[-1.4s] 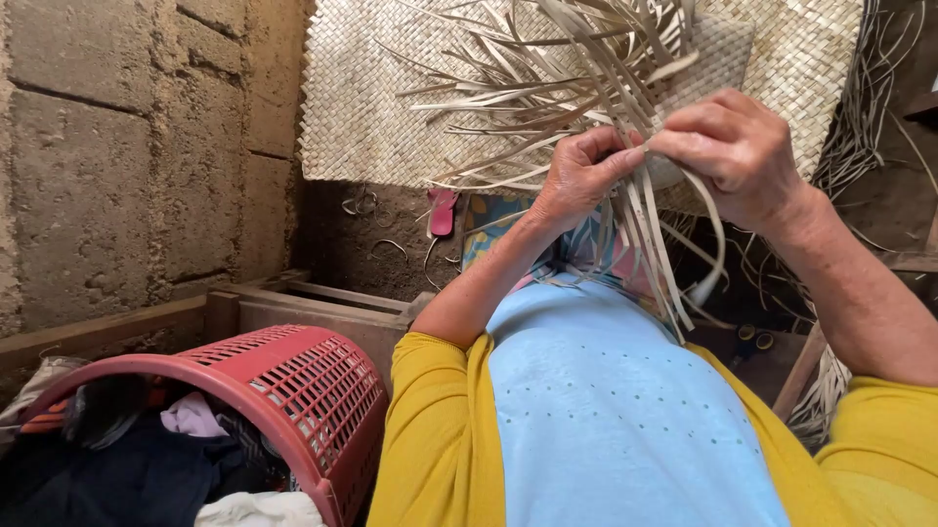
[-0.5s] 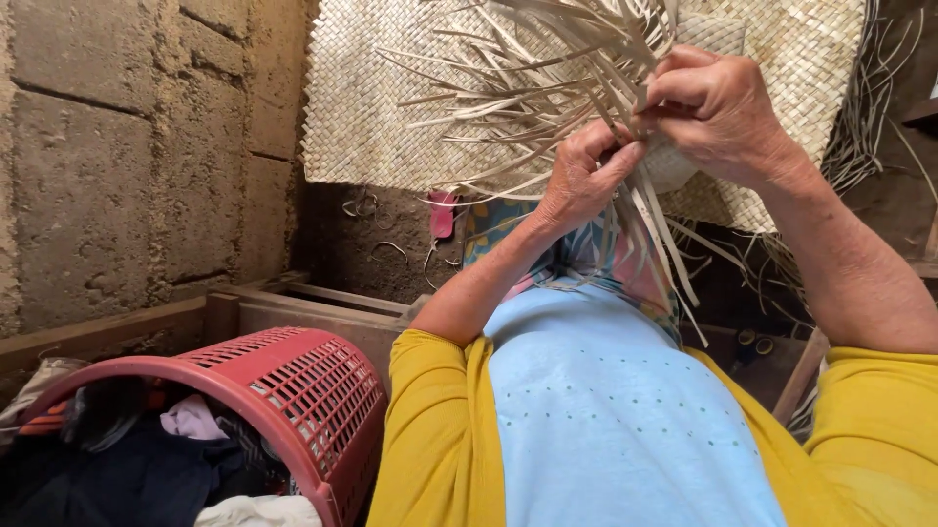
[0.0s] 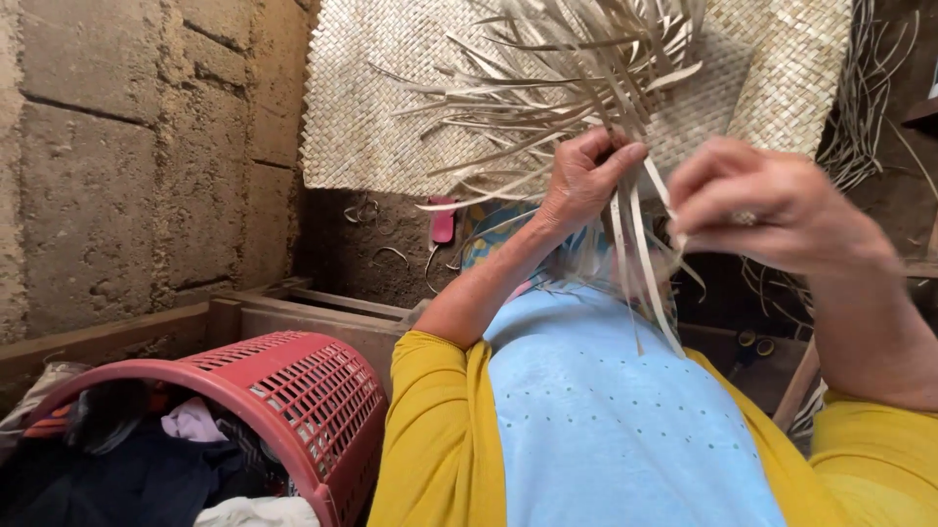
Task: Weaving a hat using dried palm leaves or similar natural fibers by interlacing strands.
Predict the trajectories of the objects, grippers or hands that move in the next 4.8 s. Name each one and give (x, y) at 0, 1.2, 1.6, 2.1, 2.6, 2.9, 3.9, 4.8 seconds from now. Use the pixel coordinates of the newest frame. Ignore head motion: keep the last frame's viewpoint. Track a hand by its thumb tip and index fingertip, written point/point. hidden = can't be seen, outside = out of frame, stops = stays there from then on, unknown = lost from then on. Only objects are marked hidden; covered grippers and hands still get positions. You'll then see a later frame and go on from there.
left hand: (642, 146)/(635, 156) (641, 155)/(626, 147) (635, 151)/(635, 145) (613, 116)/(621, 154) (612, 168)/(607, 173) (623, 172)/(626, 178) (625, 160)/(628, 153) (634, 167)/(634, 161)
right hand: (681, 250)/(669, 230) (649, 158)/(633, 126) (640, 174)/(632, 183) (669, 153)/(685, 113) (664, 157)/(688, 127) (665, 152)/(667, 141) (612, 143)/(612, 137) (618, 167)/(628, 143)

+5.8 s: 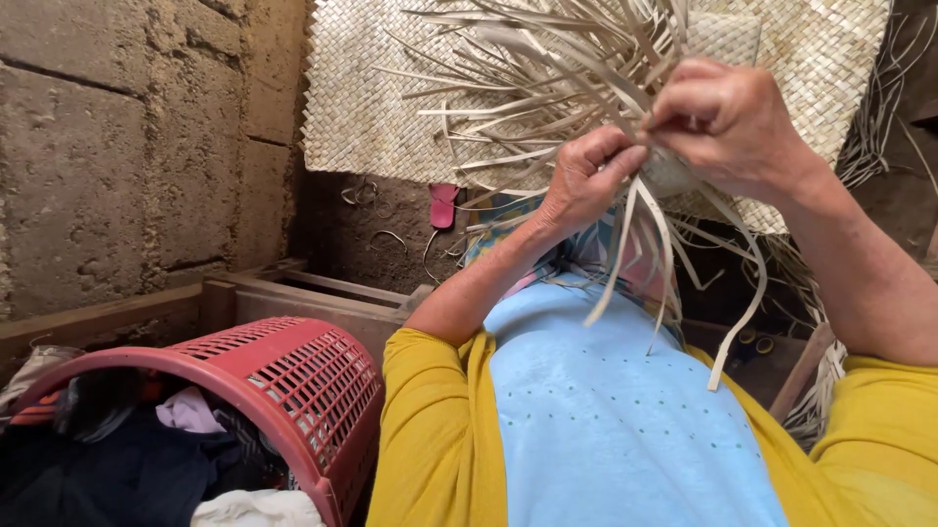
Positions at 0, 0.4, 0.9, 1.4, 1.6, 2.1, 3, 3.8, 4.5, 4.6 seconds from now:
partly woven palm-leaf hat with loose strands: (642, 88) (662, 91) (654, 90) (646, 90) (643, 88) (651, 91) (642, 90) (648, 91) (668, 91) (676, 93)
left hand: (645, 153)/(642, 156) (649, 147)/(653, 150) (661, 165)/(655, 171) (648, 150)/(656, 148) (653, 154)/(662, 138) (659, 158)/(666, 143) (653, 162)/(660, 150) (654, 158)/(661, 154) (662, 146)/(646, 166) (665, 145)/(652, 165)
right hand: (641, 130)/(656, 130) (687, 162)/(679, 144) (648, 139)/(653, 122) (660, 132)/(648, 126) (651, 148)/(645, 130) (666, 150)/(665, 142) (648, 142)/(655, 131) (656, 156)/(660, 143) (695, 209)/(683, 200) (785, 263)/(771, 257)

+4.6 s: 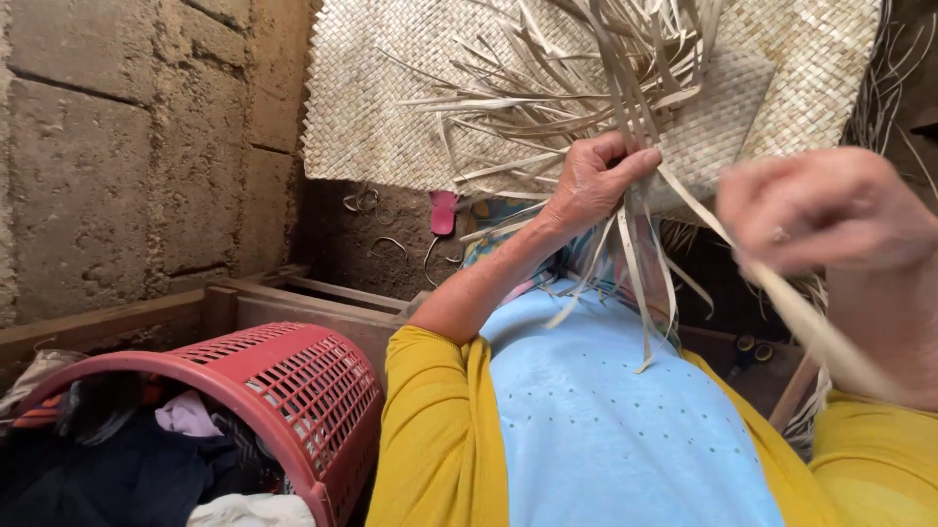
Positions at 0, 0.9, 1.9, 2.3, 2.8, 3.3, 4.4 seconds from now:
partly woven palm-leaf hat with loose strands: (663, 102) (629, 88) (620, 85) (620, 82) (622, 86) (627, 94) (605, 90)
left hand: (655, 152)/(644, 172) (628, 145)/(633, 159) (619, 148)/(606, 117) (627, 145)/(576, 138) (627, 145)/(620, 150) (608, 157)/(613, 154) (611, 163)/(619, 151)
right hand: (768, 267)/(755, 262) (643, 134)/(663, 120) (633, 146)/(618, 113) (623, 148)/(645, 144) (673, 189)/(647, 135) (648, 155)/(652, 121) (598, 141)/(599, 138)

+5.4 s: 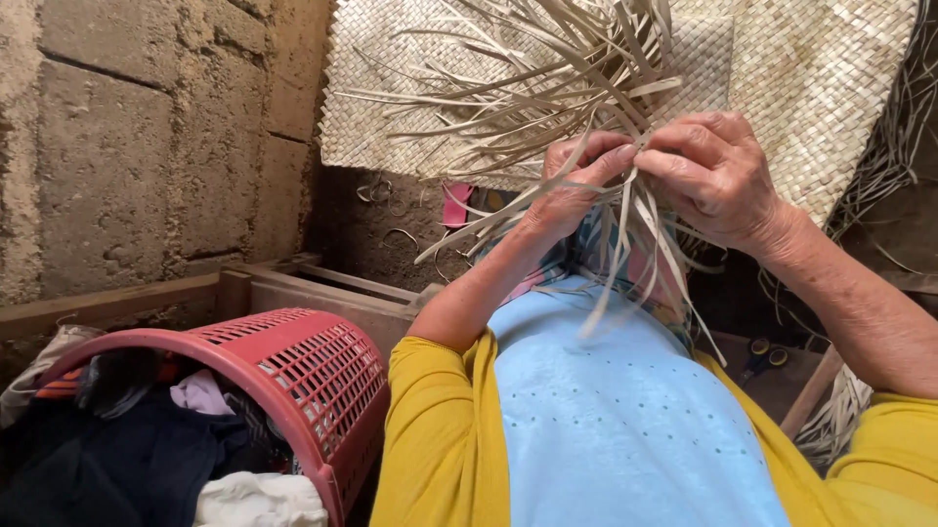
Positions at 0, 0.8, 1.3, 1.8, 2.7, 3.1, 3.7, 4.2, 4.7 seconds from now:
partly woven palm-leaf hat with loose strands: (645, 91) (615, 82) (628, 85) (635, 93) (642, 93) (612, 93) (615, 94) (635, 93) (646, 98)
right hand: (645, 176)/(637, 157) (602, 128)/(599, 118) (641, 148)/(641, 151) (668, 168)/(659, 123) (652, 145)/(645, 144) (608, 113)/(625, 104) (630, 113)/(637, 112) (651, 170)/(650, 159) (749, 175)/(724, 168)

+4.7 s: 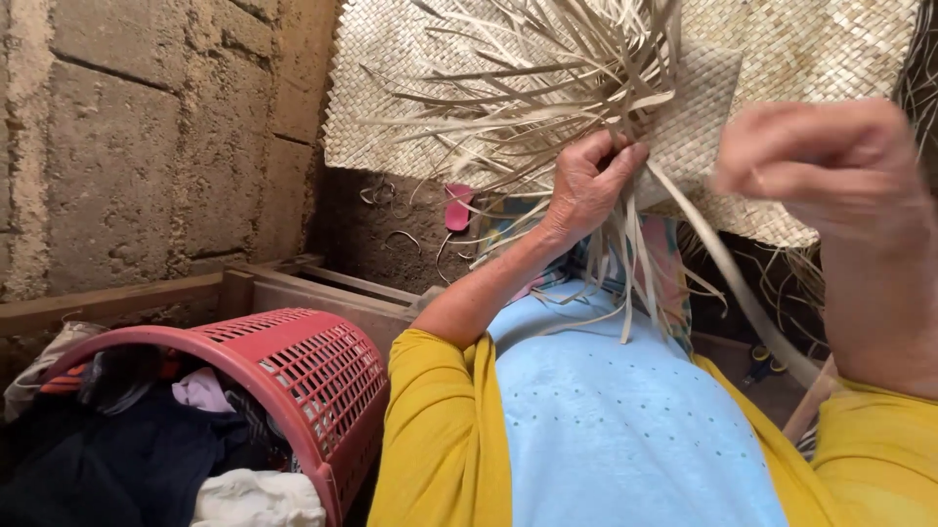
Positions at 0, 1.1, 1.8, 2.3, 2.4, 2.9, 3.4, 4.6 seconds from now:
partly woven palm-leaf hat with loose strands: (648, 102) (653, 92) (658, 100) (646, 102) (643, 105) (637, 100) (641, 100) (617, 107)
left hand: (643, 149)/(639, 160) (655, 150)/(640, 157) (635, 158)/(633, 160) (626, 175)/(636, 169) (629, 180)/(639, 167) (631, 164)/(639, 140) (619, 165)/(625, 158) (630, 173)/(623, 182)
right hand: (749, 178)/(725, 171) (651, 146)/(652, 138) (658, 174)/(682, 160) (670, 156)/(658, 142) (641, 157)/(636, 137) (625, 152)/(622, 146) (625, 162)/(619, 163) (591, 111)/(594, 109)

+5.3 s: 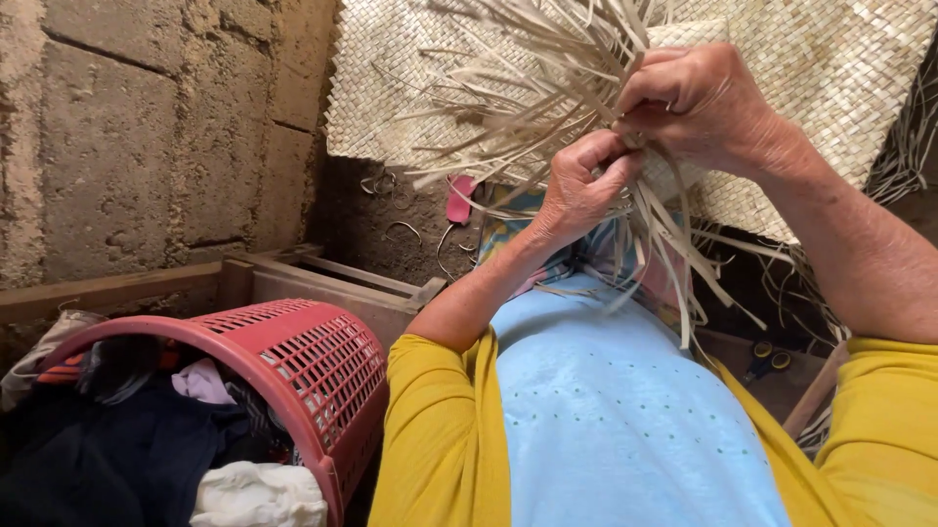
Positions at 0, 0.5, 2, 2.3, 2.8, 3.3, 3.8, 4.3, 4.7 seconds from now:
partly woven palm-leaf hat with loose strands: (623, 91) (643, 93) (625, 94) (624, 97) (623, 97) (633, 102) (635, 102) (641, 100) (640, 96)
left hand: (639, 158)/(636, 158) (639, 147)/(645, 145) (621, 148)/(616, 156) (619, 140)/(619, 160) (624, 148)/(635, 117) (618, 136)/(604, 169) (634, 162)/(640, 169) (630, 154)/(636, 133) (636, 157)/(620, 152)
right hand: (615, 124)/(628, 124) (680, 173)/(660, 150) (643, 130)/(635, 121) (635, 132)/(625, 115) (618, 143)/(620, 125) (636, 187)/(640, 181) (646, 167)/(656, 156) (638, 168)/(650, 149) (655, 159)/(631, 136)

